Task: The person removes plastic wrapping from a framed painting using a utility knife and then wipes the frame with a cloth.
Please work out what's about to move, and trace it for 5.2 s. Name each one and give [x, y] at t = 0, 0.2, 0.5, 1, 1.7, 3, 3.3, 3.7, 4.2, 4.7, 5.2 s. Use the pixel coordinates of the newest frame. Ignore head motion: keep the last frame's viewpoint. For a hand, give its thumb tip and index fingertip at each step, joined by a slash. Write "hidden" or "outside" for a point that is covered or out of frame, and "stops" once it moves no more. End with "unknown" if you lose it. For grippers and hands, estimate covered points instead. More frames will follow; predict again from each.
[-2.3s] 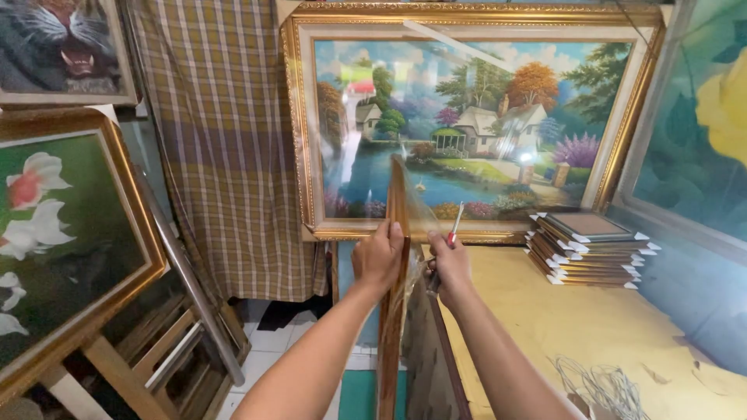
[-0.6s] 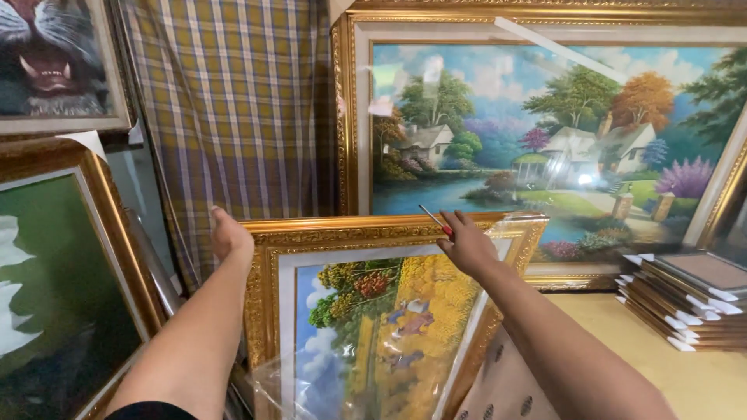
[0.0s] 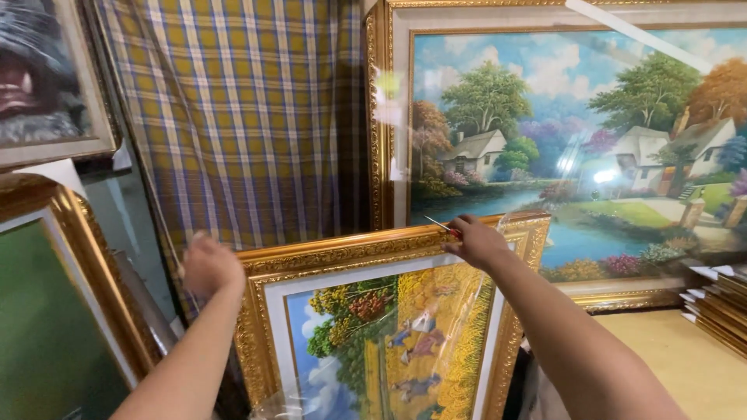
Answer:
gold-framed rice harvest painting: [385, 333] [382, 329] [379, 323] [376, 311] [378, 282] [379, 276] [379, 279] [384, 271] [407, 347] stops
clear plastic wrap: [426, 338] [435, 329] [434, 321] [428, 305] [443, 276] [484, 280] [483, 285] [501, 304] [475, 332] [426, 387] outside
screwdriver with red and dark handle: [454, 232] [449, 225] [446, 220] [447, 217] [502, 202] [542, 217] [544, 216] [575, 257] [584, 232] [599, 322] [567, 396]
left hand: [202, 238]/[207, 244] [338, 212]/[330, 216] [357, 241]/[333, 233] [349, 235]/[331, 230] [363, 205]/[340, 205] [496, 243]/[481, 214] [500, 238]/[479, 216] [493, 242]/[477, 216] [439, 291]/[434, 271] [337, 355]/[339, 357] outside
right hand: [441, 248]/[447, 230] [434, 244]/[448, 231] [430, 241]/[440, 230] [427, 240]/[446, 231] [505, 210]/[500, 204] [536, 226]/[543, 221] [548, 216]/[542, 215] [576, 258]/[576, 255] [570, 233]/[576, 226] [572, 306]/[577, 324] [534, 388]/[540, 403]

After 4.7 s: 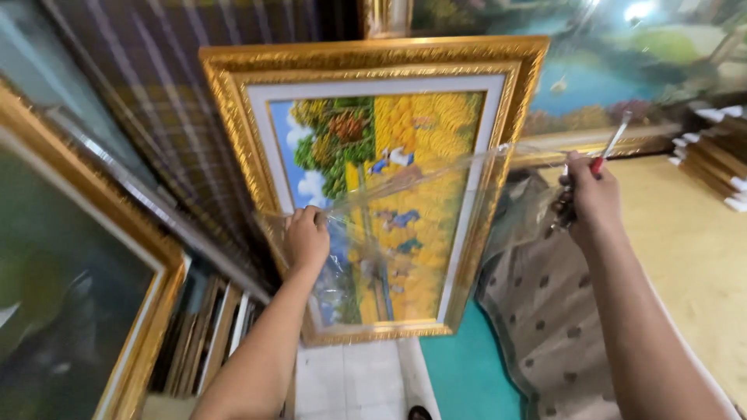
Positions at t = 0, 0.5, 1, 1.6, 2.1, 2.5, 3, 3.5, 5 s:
clear plastic wrap: [409, 239] [390, 308] [395, 406] outside [390, 390] [392, 367] [403, 376] [376, 412] [357, 254]
screwdriver with red and dark handle: [596, 167] [549, 239] [485, 327] [439, 349] [409, 317] [399, 296] [402, 297] [398, 318] [392, 190]
left hand: [319, 216]/[322, 218] [288, 294]/[285, 283] [356, 366]/[362, 366] outside/[389, 357] [384, 365]/[372, 336] [373, 336]/[370, 323] [382, 352]/[369, 325] [367, 390]/[362, 355] [228, 149]/[228, 163]
right hand: [572, 151]/[571, 170] [518, 234]/[521, 246] [460, 331]/[460, 325] [418, 354]/[431, 364] [386, 323]/[392, 327] [379, 303]/[384, 306] [385, 305]/[387, 307] [375, 325]/[383, 340] [375, 187]/[374, 200]

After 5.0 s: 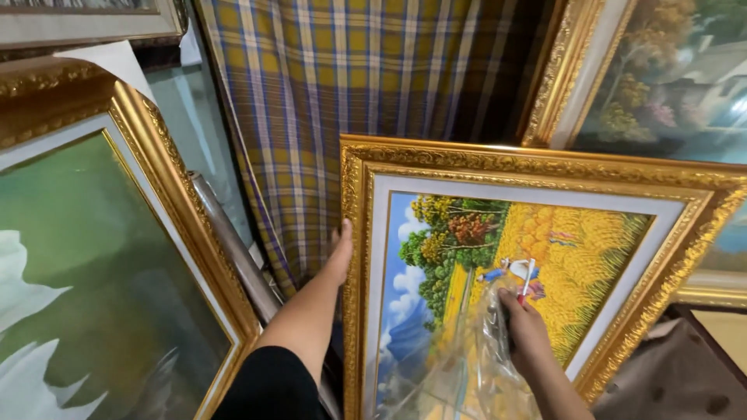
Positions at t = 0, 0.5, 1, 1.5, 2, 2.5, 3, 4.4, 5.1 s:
gold-framed rice harvest painting: [502, 297] [516, 288] [497, 286] [493, 285] [480, 291] [448, 290] [450, 283] [450, 283] [470, 326]
clear plastic wrap: [467, 367] [504, 370] outside outside outside outside outside outside outside
screwdriver with red and dark handle: [522, 299] [584, 324] [526, 380] [536, 353] [652, 357] [692, 386] [697, 400] outside outside
left hand: [344, 218]/[335, 228] [353, 207]/[342, 212] [343, 201]/[335, 208] [346, 201]/[340, 199] [337, 205]/[327, 210] [335, 211]/[316, 215] [550, 324]/[543, 297] outside outside
right hand: [500, 291]/[495, 304] [555, 320]/[560, 313] [506, 374]/[520, 405] [514, 354]/[550, 382] [623, 345]/[626, 363] [661, 372]/[659, 389] [660, 387]/[662, 399] outside outside

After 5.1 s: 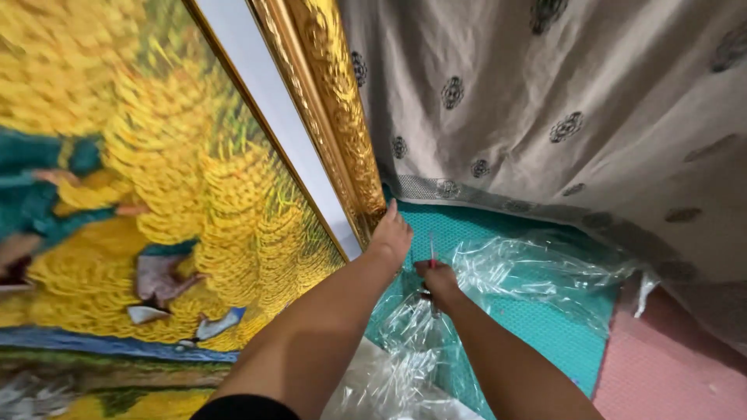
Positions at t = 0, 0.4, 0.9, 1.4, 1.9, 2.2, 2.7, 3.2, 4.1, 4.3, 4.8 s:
gold-framed rice harvest painting: [175, 222] [134, 195] [274, 271] [314, 270] [314, 270] [314, 270] [314, 270] [314, 270] hidden hidden hidden
clear plastic wrap: [455, 315] [481, 308] [531, 381] [480, 322] [467, 289] [480, 307] hidden hidden outside outside outside
screwdriver with red and dark handle: [434, 265] [485, 288] [547, 317] [533, 274] [510, 266] [522, 324] hidden hidden outside outside outside
left hand: [396, 250]/[406, 232] [394, 215]/[391, 212] [427, 265]/[425, 268] [436, 306]/[424, 280] [433, 300]/[433, 301] [431, 308]/[437, 304] outside unknown
right hand: [416, 269]/[416, 265] [442, 282]/[449, 288] [533, 319]/[533, 314] [510, 267]/[543, 262] [500, 265]/[501, 266] [529, 312]/[526, 307] unknown

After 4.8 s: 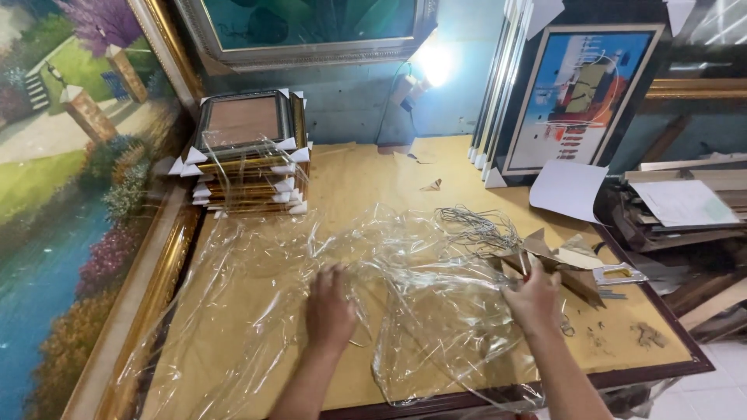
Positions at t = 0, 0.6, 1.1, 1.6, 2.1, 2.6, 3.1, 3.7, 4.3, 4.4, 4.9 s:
clear plastic wrap: [362, 309] [314, 310] [273, 337] [288, 323] [304, 309] [311, 290] stops
screwdriver with red and dark handle: [525, 278] [294, 253] [364, 238] [344, 269] [432, 286] [436, 296] stops
left hand: [349, 299]/[344, 268] [411, 329]/[392, 317] [329, 340]/[271, 319] [283, 340]/[287, 299] [352, 318]/[339, 315] [414, 291]/[417, 319] [584, 324]/[577, 317] [592, 354]/[581, 316] [580, 351]/[579, 336] [580, 347]/[579, 336] [580, 346]/[585, 323]
right hand: [497, 290]/[536, 262] [284, 254]/[280, 250] [348, 250]/[351, 220] [337, 278]/[332, 266] [439, 271]/[439, 284] [515, 304]/[520, 295] [626, 329]/[618, 319] [604, 316]/[598, 309] [612, 341]/[594, 332] [613, 342]/[598, 334] [665, 333]/[652, 320]

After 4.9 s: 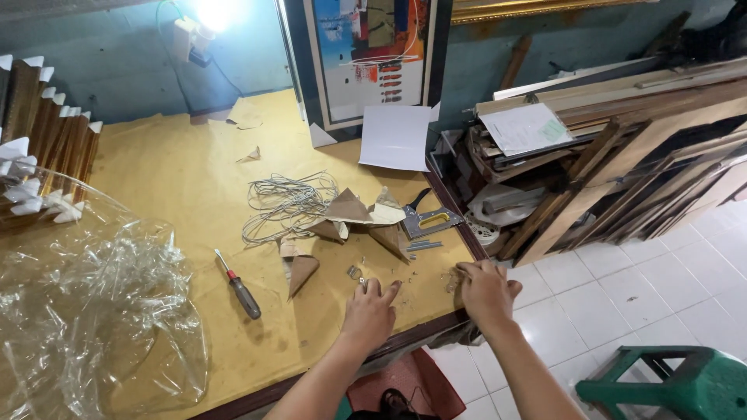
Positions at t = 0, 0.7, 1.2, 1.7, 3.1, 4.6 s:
small brass-colored metal hangers: [453, 281] [453, 281] [453, 281] [453, 281] [453, 281] [408, 283]
left hand: [389, 309]/[397, 283] [412, 311]/[416, 281] [385, 290]/[391, 282] [386, 293]/[391, 280] [382, 297]/[387, 286] [397, 294]/[388, 281]
right hand: [464, 278]/[458, 266] [457, 274]/[453, 260] [422, 276]/[420, 271] [461, 276]/[451, 263] [440, 279]/[435, 268] [408, 295]/[402, 287]

